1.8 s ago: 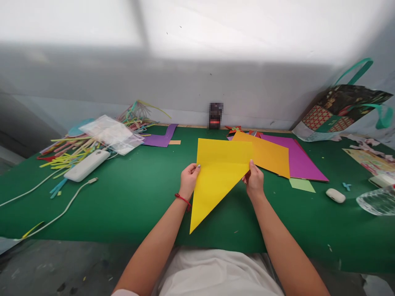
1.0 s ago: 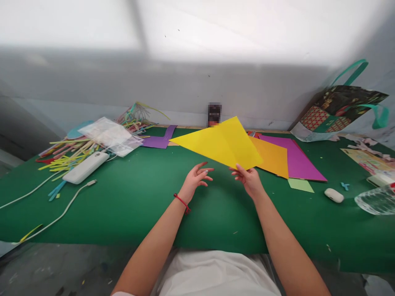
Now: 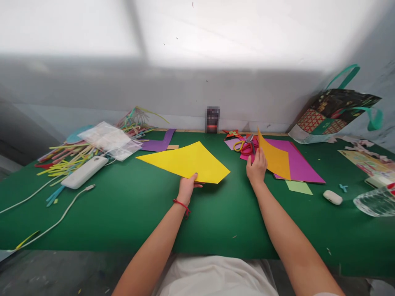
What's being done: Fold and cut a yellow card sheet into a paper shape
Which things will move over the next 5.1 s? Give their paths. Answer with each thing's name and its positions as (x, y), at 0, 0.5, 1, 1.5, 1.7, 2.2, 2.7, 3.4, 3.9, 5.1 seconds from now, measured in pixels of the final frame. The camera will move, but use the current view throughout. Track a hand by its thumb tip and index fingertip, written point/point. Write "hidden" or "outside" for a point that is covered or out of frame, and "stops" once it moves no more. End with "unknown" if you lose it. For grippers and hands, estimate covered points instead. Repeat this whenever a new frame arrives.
yellow card sheet: (190, 162) (192, 163) (193, 163) (192, 163) (191, 162) (187, 160) (183, 159) (199, 159) (204, 148) (188, 134)
orange card sheet: (273, 156) (302, 163) stops
scissors with yellow and red handles: (245, 146) (245, 146) (244, 143) (245, 142) (244, 136) (229, 167) (218, 181) (236, 181) (245, 159) (229, 176)
left hand: (198, 173)/(198, 171) (199, 174)/(199, 171) (200, 174)/(199, 171) (200, 174)/(198, 171) (199, 174)/(198, 171) (196, 172)/(195, 170) (182, 166)/(185, 169) (195, 169)/(199, 169) (203, 156)/(205, 163) (200, 147)/(198, 151)
right hand: (251, 157)/(256, 148) (241, 155)/(239, 151) (236, 152)/(238, 148) (240, 144)/(240, 145) (250, 134)/(244, 139) (225, 157)/(231, 168) (216, 184)/(220, 186) (222, 184)/(221, 181) (239, 164)/(235, 159) (223, 171)/(223, 172)

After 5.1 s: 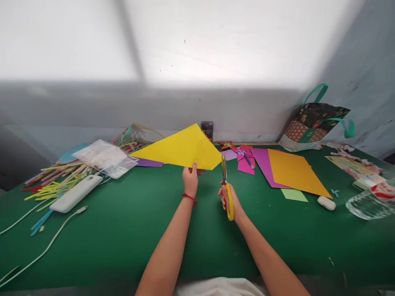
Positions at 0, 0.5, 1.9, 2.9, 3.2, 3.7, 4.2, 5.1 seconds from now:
yellow card sheet: (185, 149) (200, 155) (217, 166) (191, 125) (208, 134) (202, 137) (200, 134) (206, 135)
scissors with yellow and red handles: (226, 188) (236, 187) (247, 185) (222, 194) stops
left hand: (197, 161)/(196, 164) (199, 166)/(198, 167) (217, 178)/(214, 186) (204, 145)/(203, 145) (216, 155)/(213, 155) (221, 166)/(221, 162) (219, 166)/(218, 164) (218, 168)/(217, 167)
right hand: (221, 183)/(221, 184) (227, 182)/(228, 185) (233, 182)/(239, 180) (214, 189)/(214, 188) (219, 185)/(215, 188) (221, 186)/(218, 188) (218, 188)/(216, 188) (218, 189)/(216, 190)

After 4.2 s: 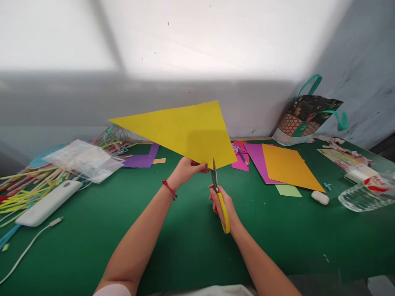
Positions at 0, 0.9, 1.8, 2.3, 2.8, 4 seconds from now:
yellow card sheet: (188, 132) (195, 132) (196, 134) (196, 135) (196, 135) (192, 135)

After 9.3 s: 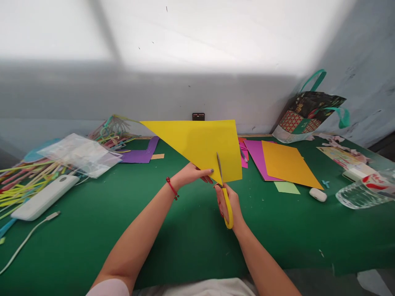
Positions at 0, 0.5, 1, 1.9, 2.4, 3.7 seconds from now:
yellow card sheet: (204, 146) (205, 146) (190, 138) (197, 142) (197, 141) (202, 145)
left hand: (216, 172)/(214, 173) (208, 163)/(207, 165) (199, 153)/(199, 154) (204, 158)/(204, 159) (207, 161)/(205, 161) (208, 163)/(208, 162)

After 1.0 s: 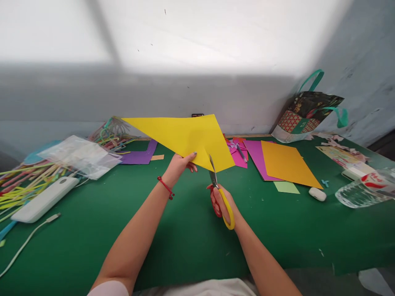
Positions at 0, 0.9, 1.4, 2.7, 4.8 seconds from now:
yellow card sheet: (189, 139) (197, 143) (196, 142) (201, 146) (203, 153)
left hand: (199, 153)/(198, 154) (204, 159)/(203, 160) (206, 162)/(204, 161) (207, 163)/(207, 163) (214, 175)/(212, 177)
right hand: (213, 187)/(208, 190) (216, 186)/(213, 193) (216, 185)/(209, 188) (213, 187)/(216, 184) unknown

